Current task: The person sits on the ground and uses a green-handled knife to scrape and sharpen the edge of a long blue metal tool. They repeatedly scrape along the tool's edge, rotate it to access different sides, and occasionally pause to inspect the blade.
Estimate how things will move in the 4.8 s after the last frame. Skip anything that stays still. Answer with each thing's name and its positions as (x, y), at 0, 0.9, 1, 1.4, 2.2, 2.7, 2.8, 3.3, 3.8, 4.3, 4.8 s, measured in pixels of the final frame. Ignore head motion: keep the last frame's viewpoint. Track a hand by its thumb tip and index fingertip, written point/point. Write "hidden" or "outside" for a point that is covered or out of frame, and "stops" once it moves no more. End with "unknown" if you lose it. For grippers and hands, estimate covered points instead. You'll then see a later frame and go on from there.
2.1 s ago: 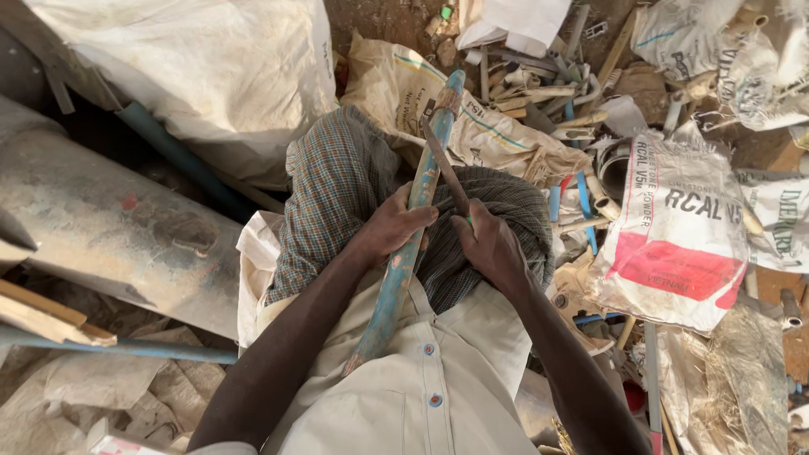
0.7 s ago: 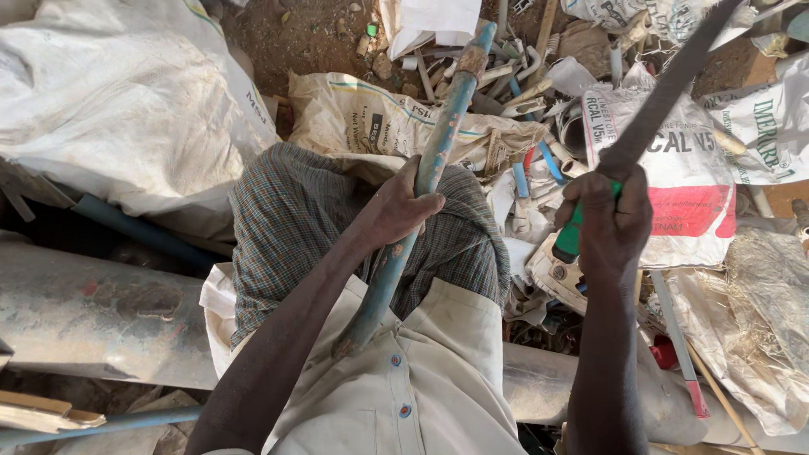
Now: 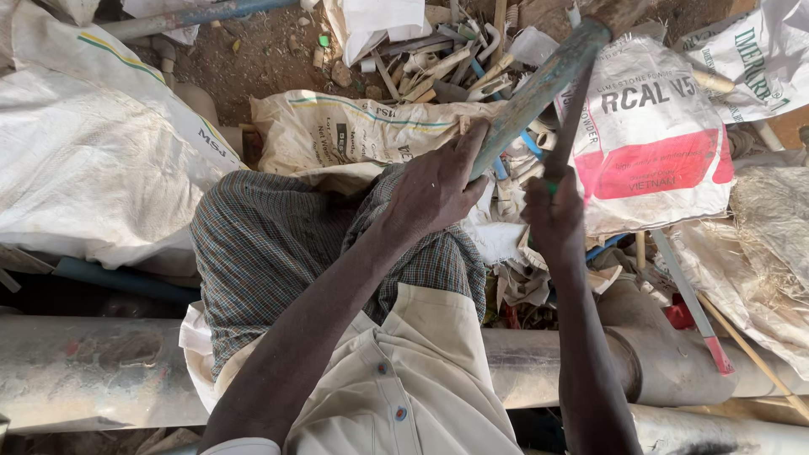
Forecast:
long blue pipe with rusty collar: (497, 136) (342, 219) (327, 224) (332, 238) (363, 232) (361, 202) (371, 203) (412, 229) (415, 226) (396, 202) (393, 212)
green-handled knife: (565, 142) (475, 203) (453, 197) (382, 176) (409, 185) (422, 185) (432, 200) (414, 207) (393, 207) hidden hidden
left hand: (485, 179)/(478, 113) (346, 276)/(350, 207) (333, 282)/(336, 212) (332, 314)/(341, 230) (350, 331)/(356, 280) (362, 302)/(361, 279) (367, 301)/(368, 275) (394, 307)/(387, 291) (393, 312)/(380, 288) (385, 295)/(368, 283) (389, 289)/(375, 277)
right hand: (550, 187)/(554, 183) (462, 218)/(458, 206) (444, 218)/(438, 206) (374, 209)/(364, 187) (390, 201)/(393, 177) (418, 210)/(408, 203) (417, 217)/(406, 213) (420, 249)/(389, 235) (393, 237)/(365, 232) (406, 249)/(387, 221) (402, 254)/(387, 236)

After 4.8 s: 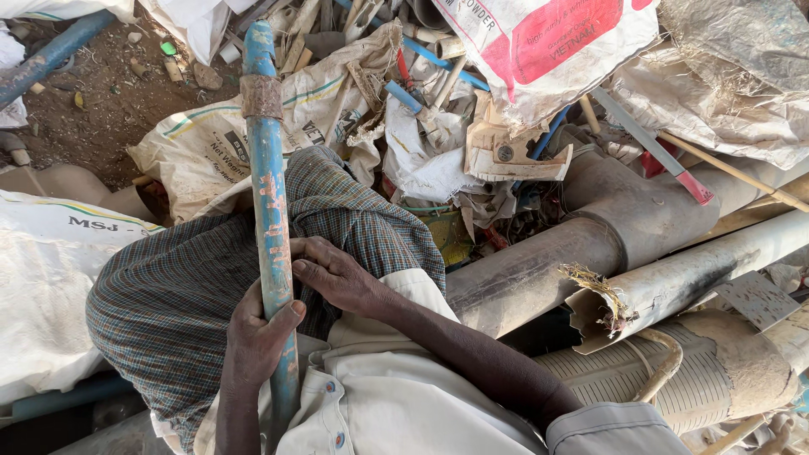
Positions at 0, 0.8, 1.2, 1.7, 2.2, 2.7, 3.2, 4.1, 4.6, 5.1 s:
long blue pipe with rusty collar: (273, 225) (289, 246) (316, 234) (294, 256) (252, 245) (157, 319) (176, 306) outside outside outside
green-handled knife: hidden (257, 239) (217, 263) (81, 381) (60, 440) outside (109, 424) outside outside outside
left hand: (303, 301)/(294, 292) (310, 288)/(298, 278) (268, 307)/(256, 295) (162, 393)/(149, 395) (140, 441)/(122, 443) outside outside/(157, 439) outside outside outside
right hand: (295, 264)/(279, 251) (294, 271)/(288, 256) (318, 253)/(309, 236) (299, 259)/(291, 248) (251, 256)/(247, 251) (235, 350)/(232, 327) (242, 338)/(251, 326) (53, 366)/(70, 341) outside outside

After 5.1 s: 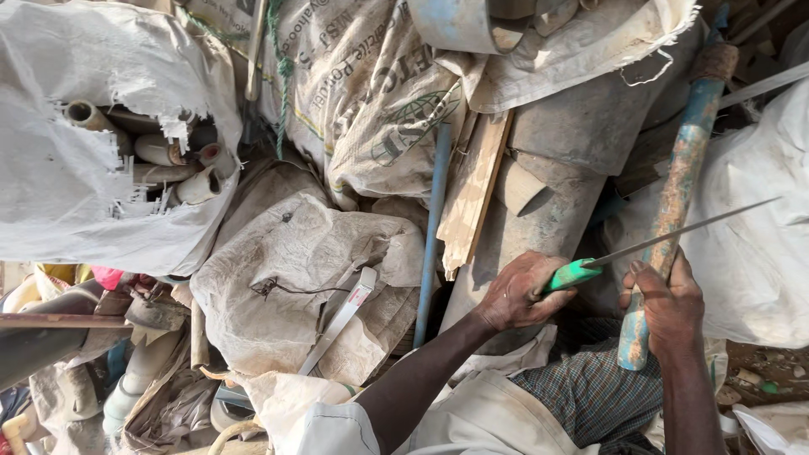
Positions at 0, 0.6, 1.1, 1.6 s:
long blue pipe with rusty collar: (675, 196) (656, 236) (660, 304) (744, 348)
green-handled knife: (632, 250) (628, 240) (619, 249) (620, 225)
left hand: (570, 298)/(571, 269) (565, 291)/(562, 258) (586, 299)/(581, 269) (594, 280)/(593, 260)
right hand: (624, 261)/(638, 238) (629, 293)/(630, 285) (637, 351)/(635, 345) (675, 404)/(696, 377)

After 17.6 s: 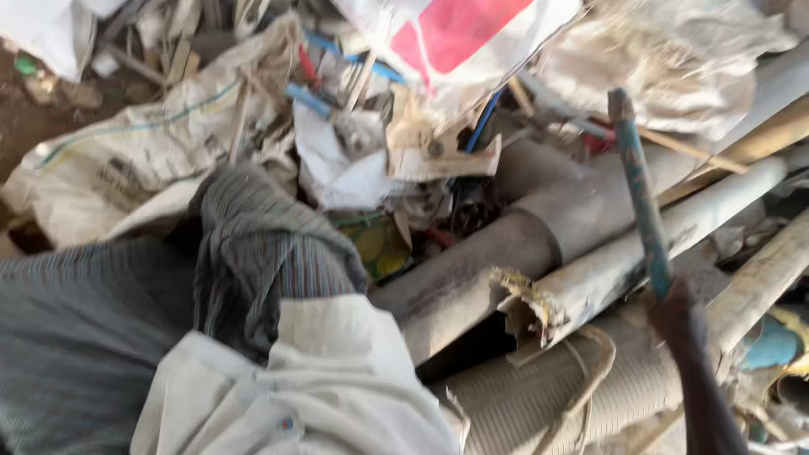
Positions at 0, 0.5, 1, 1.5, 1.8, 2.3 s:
long blue pipe with rusty collar: (642, 200) (573, 182) (436, 158) (245, 194) (231, 234) (236, 225)
right hand: (642, 244)/(662, 234) (613, 249)/(634, 233) (489, 260)/(506, 241) (371, 290)/(380, 250) (364, 300)/(372, 261) (370, 279)/(374, 241)

